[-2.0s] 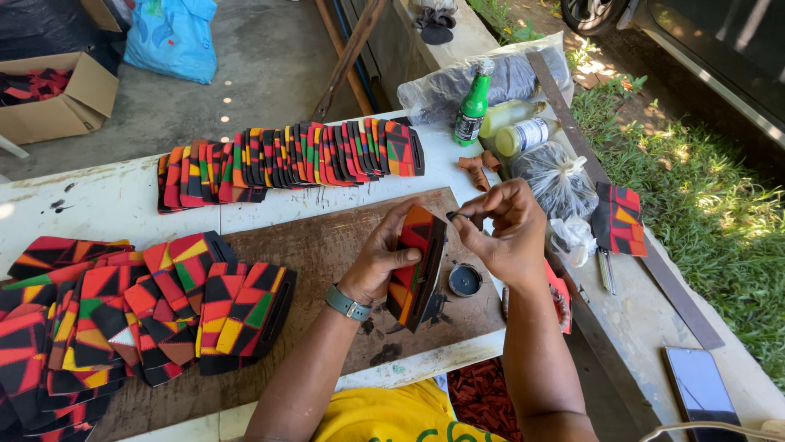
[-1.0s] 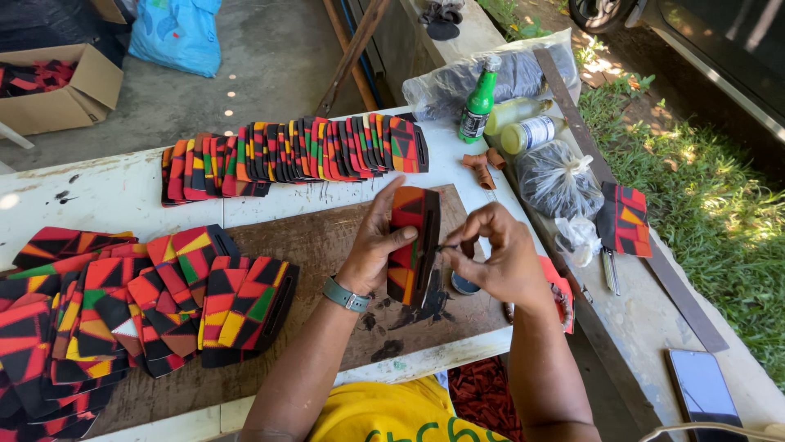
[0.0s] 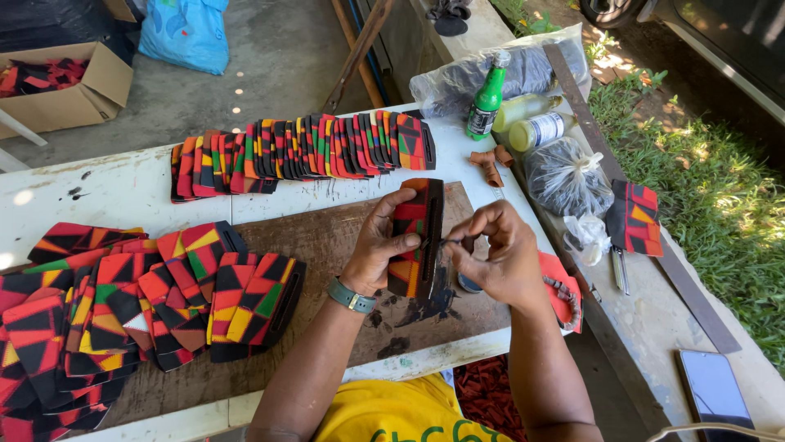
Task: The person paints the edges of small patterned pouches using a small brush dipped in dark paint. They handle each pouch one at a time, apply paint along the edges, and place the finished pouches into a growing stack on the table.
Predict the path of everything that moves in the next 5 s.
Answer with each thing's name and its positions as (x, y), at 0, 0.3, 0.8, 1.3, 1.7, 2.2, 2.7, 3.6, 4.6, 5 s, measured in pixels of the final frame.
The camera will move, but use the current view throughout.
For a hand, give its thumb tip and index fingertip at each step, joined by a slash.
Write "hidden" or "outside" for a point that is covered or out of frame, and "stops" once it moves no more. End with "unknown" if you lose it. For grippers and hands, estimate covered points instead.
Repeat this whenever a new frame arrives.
small dark paint brush: (445, 242) (444, 243) (447, 267) (445, 284) (449, 240) (438, 280) (453, 232) (550, 292) (521, 279) (502, 268)
patterned pouch with orange patches: (416, 238) (415, 227) (413, 216) (415, 216) (419, 222) (412, 216) (419, 246) (422, 146) (416, 144) (416, 144)
left hand: (414, 237)/(413, 194) (415, 228)/(412, 184) (413, 220)/(408, 177) (415, 219)/(409, 175) (419, 225)/(415, 180) (412, 218)/(407, 172) (416, 249)/(416, 201) (424, 149)/(411, 125) (365, 208)/(356, 194) (272, 324)/(235, 279)
right hand: (450, 244)/(476, 227) (445, 247)/(470, 232) (456, 274)/(482, 263) (450, 292)/(474, 281) (454, 250)/(483, 241) (443, 289)/(474, 281) (453, 238)/(485, 228) (561, 291)/(559, 232) (531, 285)/(564, 242) (508, 271)/(539, 233)

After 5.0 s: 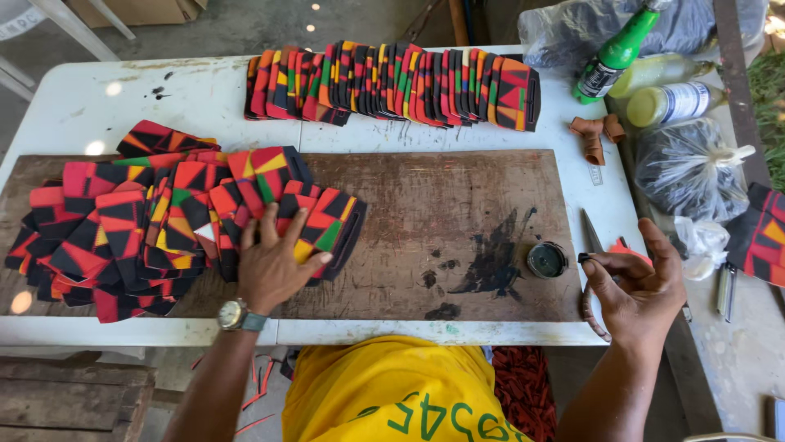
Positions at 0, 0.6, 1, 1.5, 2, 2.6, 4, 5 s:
small dark paint brush: (584, 258) (549, 253) (564, 247) (589, 238) (592, 253) (613, 217) (595, 191) (575, 241)
red, yellow and green patterned pouch: (330, 230) (390, 225) (396, 203) (531, 169) (588, 179) (573, 219) (560, 205) (557, 157)
left hand: (329, 259)/(301, 208) (381, 240)/(368, 216) (390, 215)/(387, 190) (520, 189)/(530, 156) (567, 195)/(581, 158) (551, 233)/(577, 191) (539, 216)/(558, 176) (542, 170)/(548, 137)
right hand: (591, 262)/(643, 229) (557, 259)/(563, 211) (550, 249)/(544, 227) (595, 244)/(644, 227) (593, 260)/(645, 246) (616, 225)/(663, 212) (600, 196)/(650, 174) (586, 252)/(632, 239)

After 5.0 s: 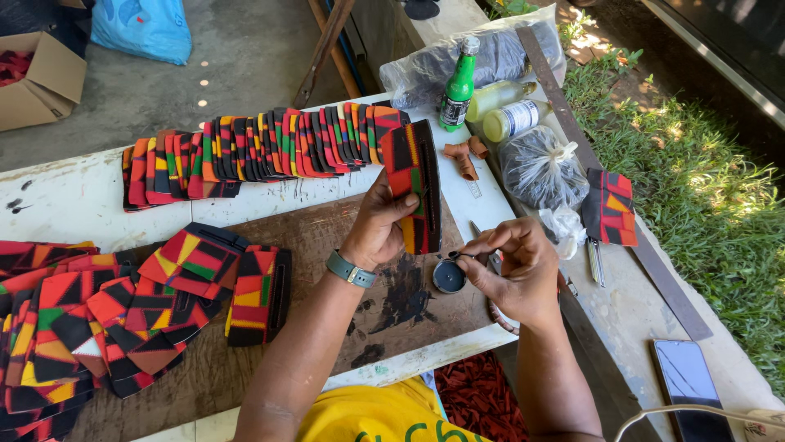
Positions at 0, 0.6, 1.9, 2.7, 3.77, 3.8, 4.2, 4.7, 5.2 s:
small dark paint brush: (454, 255) (447, 258) (507, 241) (514, 270) hidden hidden hidden hidden (480, 237)
red, yellow and green patterned pouch: (412, 188) (420, 194) (384, 167) (407, 131) stops
red and black patterned pouch with yellow stripe: (259, 295) (259, 295) (259, 295) (259, 295) (267, 290) (268, 289) (261, 294) (273, 284) (402, 187)
left hand: (416, 198)/(414, 169) (421, 206)/(423, 172) (387, 174)/(374, 140) (405, 141)/(394, 107) (272, 305)/(233, 284) (273, 305)/(232, 283) (264, 305)/(226, 285) (265, 286)/(246, 266) (404, 196)/(397, 161)
right hand: (465, 262)/(495, 243) (456, 263)/(486, 245) (515, 241)/(539, 231) (523, 273)/(545, 263) (423, 297)/(424, 274) (423, 297)/(424, 275) (454, 272)/(454, 250) (457, 265)/(455, 246) (488, 246)/(516, 222)

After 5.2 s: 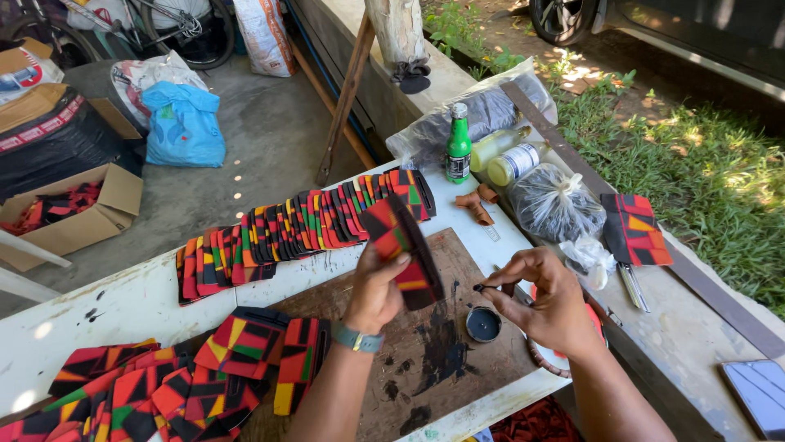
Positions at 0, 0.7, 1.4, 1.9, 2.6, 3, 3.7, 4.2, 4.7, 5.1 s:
small dark paint brush: (480, 289) (481, 284) (480, 280) (465, 304) (452, 288) (455, 268) (454, 315) (454, 302) (450, 334) (442, 326)
red and black patterned pouch with yellow stripe: (402, 252) (450, 265) (420, 251) (426, 258) (426, 296) (420, 302) (414, 260) (425, 275) (411, 266) (416, 285)
left hand: (406, 259)/(396, 229) (452, 271)/(456, 239) (416, 253)/(410, 225) (428, 260)/(421, 229) (426, 299)/(428, 252) (420, 308)/(421, 262) (418, 264)/(404, 227) (426, 277)/(420, 241) (412, 268)/(402, 231) (416, 286)/(409, 246)
right hand: (489, 296)/(510, 270) (485, 294)/(508, 272) (492, 288)/(507, 263) (469, 312)/(485, 293) (458, 292)/(480, 268) (460, 268)/(484, 243) (460, 323)/(476, 304) (465, 306)/(488, 288) (460, 343)/(480, 326) (447, 331)/(469, 315)

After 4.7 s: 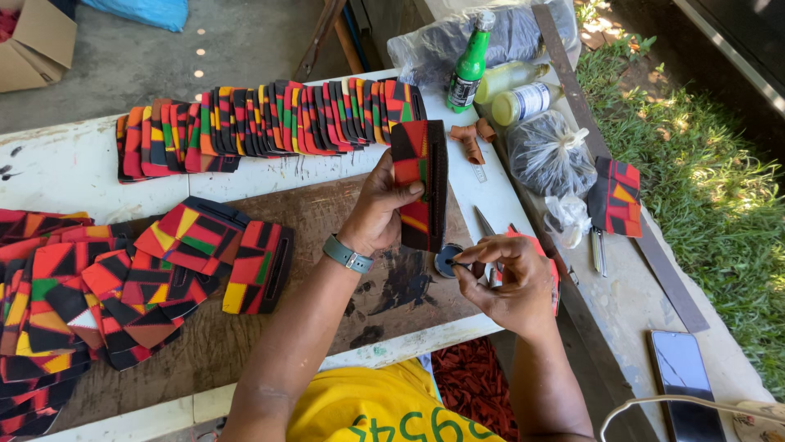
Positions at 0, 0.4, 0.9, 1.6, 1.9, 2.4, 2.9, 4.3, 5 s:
small dark paint brush: (450, 262) (445, 252) (461, 208) (443, 253) (449, 266) (462, 221) (514, 210) (521, 240) hidden
red and black patterned pouch with yellow stripe: (420, 185) (420, 207) (421, 232) (417, 187) (419, 191) (428, 223) (392, 184) (419, 109) (419, 109)
red patterned pouch with yellow corner: (258, 268) (258, 268) (258, 268) (258, 268) (258, 268) (258, 268) (258, 268) (258, 268) (263, 250)
left hand: (420, 188)/(416, 145) (421, 207)/(421, 163) (419, 236)/(433, 182) (420, 188)/(416, 151) (420, 192)/(417, 148) (427, 227)/(435, 175) (387, 184)/(372, 146) (301, 240)/(257, 207) (263, 240)/(254, 217)
right hand: (457, 272)/(484, 259) (448, 258)/(478, 245) (463, 214)/(500, 197) (447, 258)/(471, 246) (454, 273)/(480, 265) (466, 228)/(500, 216) (523, 213)/(559, 204) (532, 249)/(556, 237) (441, 263)/(439, 243)

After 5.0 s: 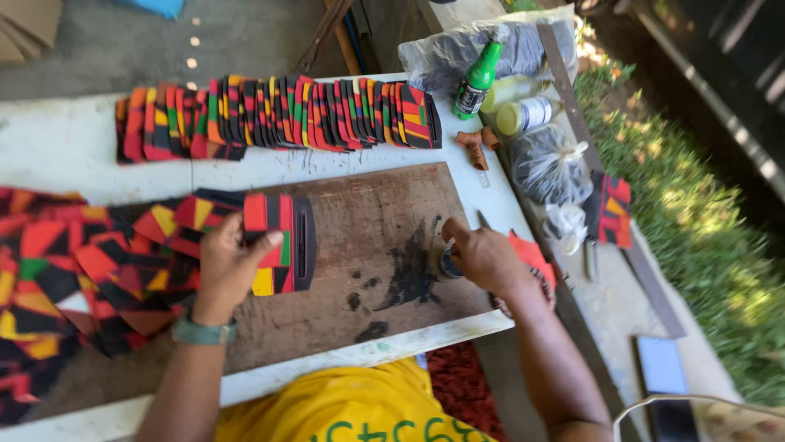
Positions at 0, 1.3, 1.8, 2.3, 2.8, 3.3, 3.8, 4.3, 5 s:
small dark paint brush: hidden (510, 228) (495, 246) (489, 224) (494, 181) (484, 188) (470, 220) (480, 237) (489, 217)
red patterned pouch with yellow corner: (278, 243) (491, 168) (477, 168) (477, 202) (463, 231) (463, 173) (454, 160) (467, 181) (471, 202)
left hand: (280, 233)/(269, 210) (464, 177)/(464, 144) (458, 174)/(456, 141) (455, 205)/(460, 158) (439, 230)/(449, 189) (446, 175)/(440, 136) (434, 162)/(422, 121) (447, 178)/(444, 151) (454, 200)/(454, 162)
right hand: (453, 253)/(451, 233) (511, 234)/(541, 224) (495, 255)/(524, 244) (491, 230)/(525, 218) (501, 188)/(536, 168) (493, 189)/(519, 161) (476, 225)/(503, 200) (490, 249)/(521, 232) (492, 226)/(527, 215)

